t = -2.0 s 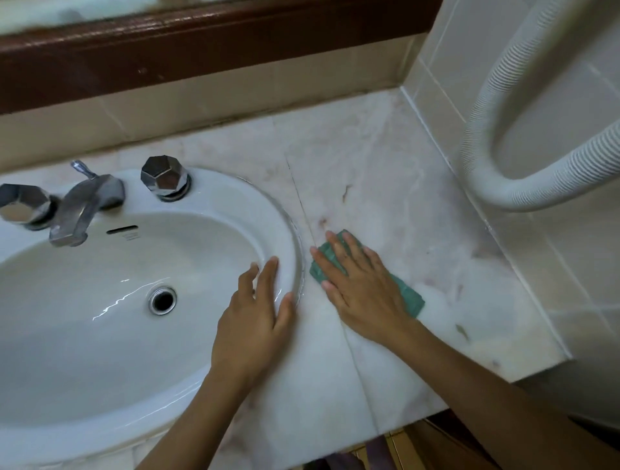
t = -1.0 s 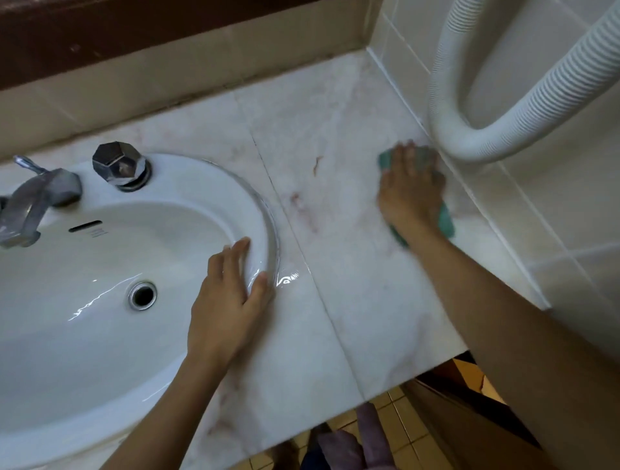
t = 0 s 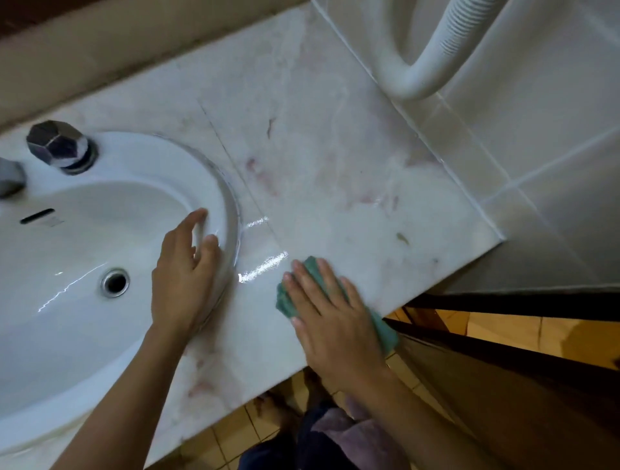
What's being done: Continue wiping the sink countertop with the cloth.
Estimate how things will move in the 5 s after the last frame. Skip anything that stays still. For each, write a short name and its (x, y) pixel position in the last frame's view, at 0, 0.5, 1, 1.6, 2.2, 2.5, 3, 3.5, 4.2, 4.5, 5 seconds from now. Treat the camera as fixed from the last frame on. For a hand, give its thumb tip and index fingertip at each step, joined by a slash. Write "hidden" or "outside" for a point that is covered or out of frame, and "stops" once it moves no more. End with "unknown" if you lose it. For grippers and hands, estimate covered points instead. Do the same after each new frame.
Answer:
green cleaning cloth: (333, 309) (284, 263) (321, 240) (261, 321) outside outside outside outside outside outside outside
left hand: (208, 237)/(202, 209) (200, 245)/(193, 220) (151, 365)/(139, 336) (76, 454)/(95, 408) outside outside outside outside outside outside outside
right hand: (297, 318)/(294, 273) (248, 260)/(255, 221) (289, 225)/(302, 191) (225, 312)/(245, 270) outside outside outside outside outside outside outside

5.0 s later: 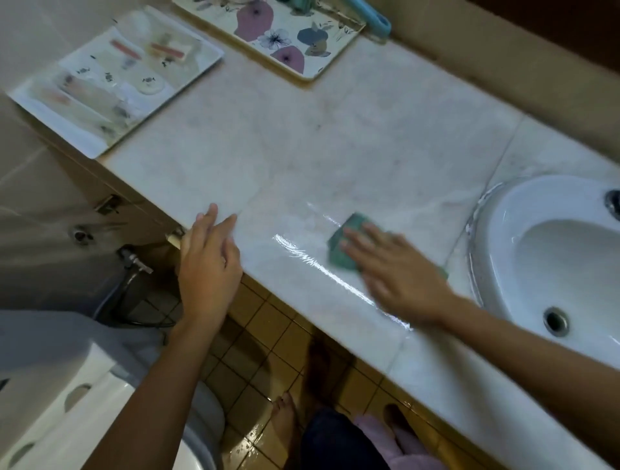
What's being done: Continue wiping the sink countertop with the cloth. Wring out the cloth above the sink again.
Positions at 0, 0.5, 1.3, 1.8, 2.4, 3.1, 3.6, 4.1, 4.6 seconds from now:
green cleaning cloth: (380, 260) (372, 274) (473, 152) (447, 271) outside (430, 305) (443, 176) (297, 226) (471, 369)
left hand: (229, 238)/(233, 217) (262, 231)/(267, 204) (304, 201)/(294, 176) (343, 218)/(345, 195) (484, 307)/(506, 284) (293, 226)/(298, 205) (263, 203)/(258, 183) (234, 180)/(238, 168) (385, 282)/(396, 259)
right hand: (366, 273)/(343, 243) (346, 286)/(337, 247) (458, 140)/(472, 120) (426, 256)/(451, 230) outside/(597, 458) (407, 286)/(423, 255) (422, 160)/(440, 141) (265, 224)/(274, 190) (484, 348)/(486, 324)

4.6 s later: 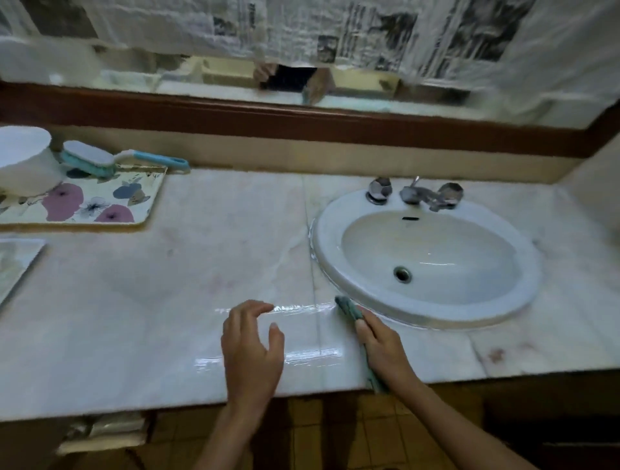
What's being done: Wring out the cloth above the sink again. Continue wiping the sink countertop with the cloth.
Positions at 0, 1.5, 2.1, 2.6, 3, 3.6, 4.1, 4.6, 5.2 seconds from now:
green cleaning cloth: (360, 339) (516, 232) (532, 216) (509, 265) (524, 269) (510, 222) (498, 217) (521, 259) outside
left hand: (273, 326)/(272, 307) (538, 256)/(528, 242) (589, 231)/(547, 227) (497, 269)/(488, 260) (482, 278)/(509, 236) (500, 233)/(501, 228) (508, 238)/(508, 229) (467, 244)/(498, 229) (530, 288)/(512, 263)
right hand: (358, 321)/(349, 306) (513, 242)/(516, 226) (506, 225)/(520, 209) (522, 285)/(528, 268) (527, 274)/(519, 273) (520, 230)/(509, 212) (503, 227)/(503, 207) (528, 262)/(515, 267) outside

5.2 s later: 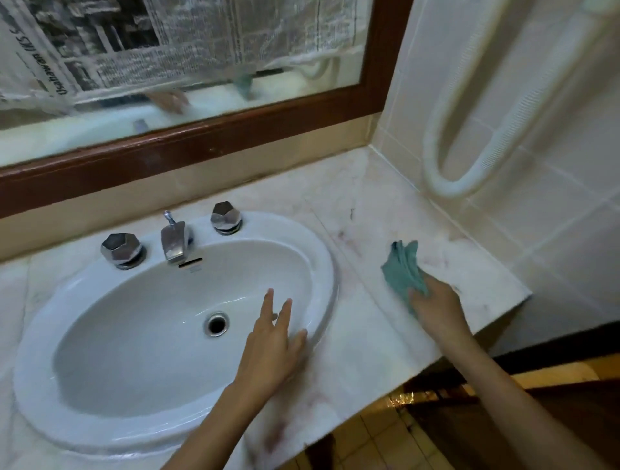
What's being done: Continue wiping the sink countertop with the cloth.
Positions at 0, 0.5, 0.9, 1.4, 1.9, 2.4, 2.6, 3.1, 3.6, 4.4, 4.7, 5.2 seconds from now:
green cleaning cloth: (407, 276) (395, 275) (393, 207) (431, 283) (385, 338) (367, 312) (365, 356) (308, 403) outside outside outside outside
left hand: (304, 327)/(288, 294) (329, 298)/(310, 275) (330, 296)/(309, 278) (331, 295)/(309, 276) (328, 297)/(310, 276) (310, 303)/(312, 287) (267, 354)/(272, 335) outside/(156, 452) outside outside outside outside
right hand: (411, 295)/(406, 273) (387, 285)/(383, 262) (381, 209)/(383, 195) (422, 292)/(419, 271) (376, 358)/(369, 324) (347, 323)/(352, 293) (359, 374)/(349, 340) (278, 406)/(301, 371) outside outside outside outside

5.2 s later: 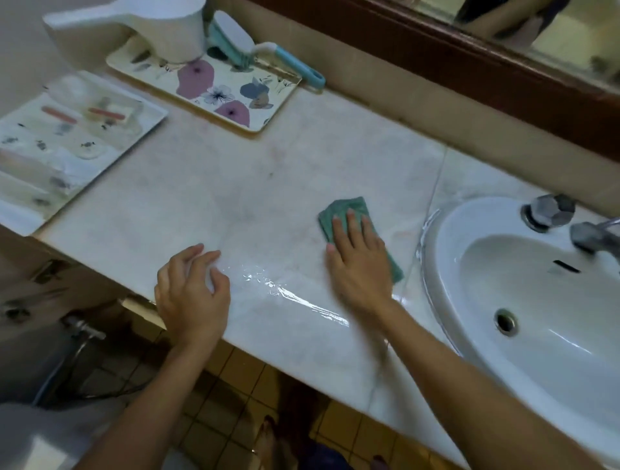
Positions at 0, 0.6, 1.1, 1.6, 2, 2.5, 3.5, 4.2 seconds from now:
green cleaning cloth: (357, 242) (387, 252) (441, 368) (394, 252) (262, 243) (297, 183) (343, 224) (387, 160)
left hand: (214, 273)/(216, 257) (213, 274)/(215, 257) (212, 275)/(217, 259) (213, 275)/(215, 256) (201, 272)/(202, 258) (155, 233)/(165, 219) (235, 211)/(244, 195) (246, 196)/(243, 180)
right hand: (333, 244)/(339, 215) (361, 250)/(372, 222) (418, 373)/(422, 332) (372, 241)/(382, 216) (234, 253)/(230, 225) (266, 177)/(278, 155) (350, 205)/(343, 200) (364, 146)/(381, 138)

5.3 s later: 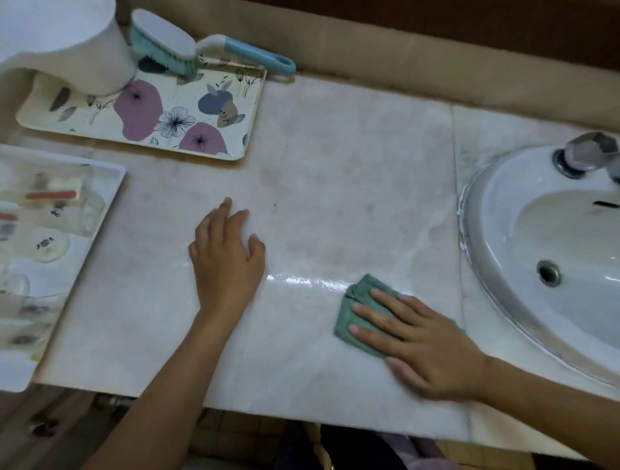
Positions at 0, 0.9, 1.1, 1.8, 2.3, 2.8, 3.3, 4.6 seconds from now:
green cleaning cloth: (386, 322) (382, 332) (448, 280) (439, 310) (507, 378) outside outside outside
left hand: (251, 239)/(244, 214) (251, 241)/(246, 218) (257, 279)/(263, 256) (304, 340)/(313, 322) (381, 333)/(380, 312) outside outside outside
right hand: (387, 356)/(354, 322) (380, 363)/(359, 323) (426, 286)/(436, 250) (411, 297)/(432, 265) (483, 389)/(488, 345) outside outside outside

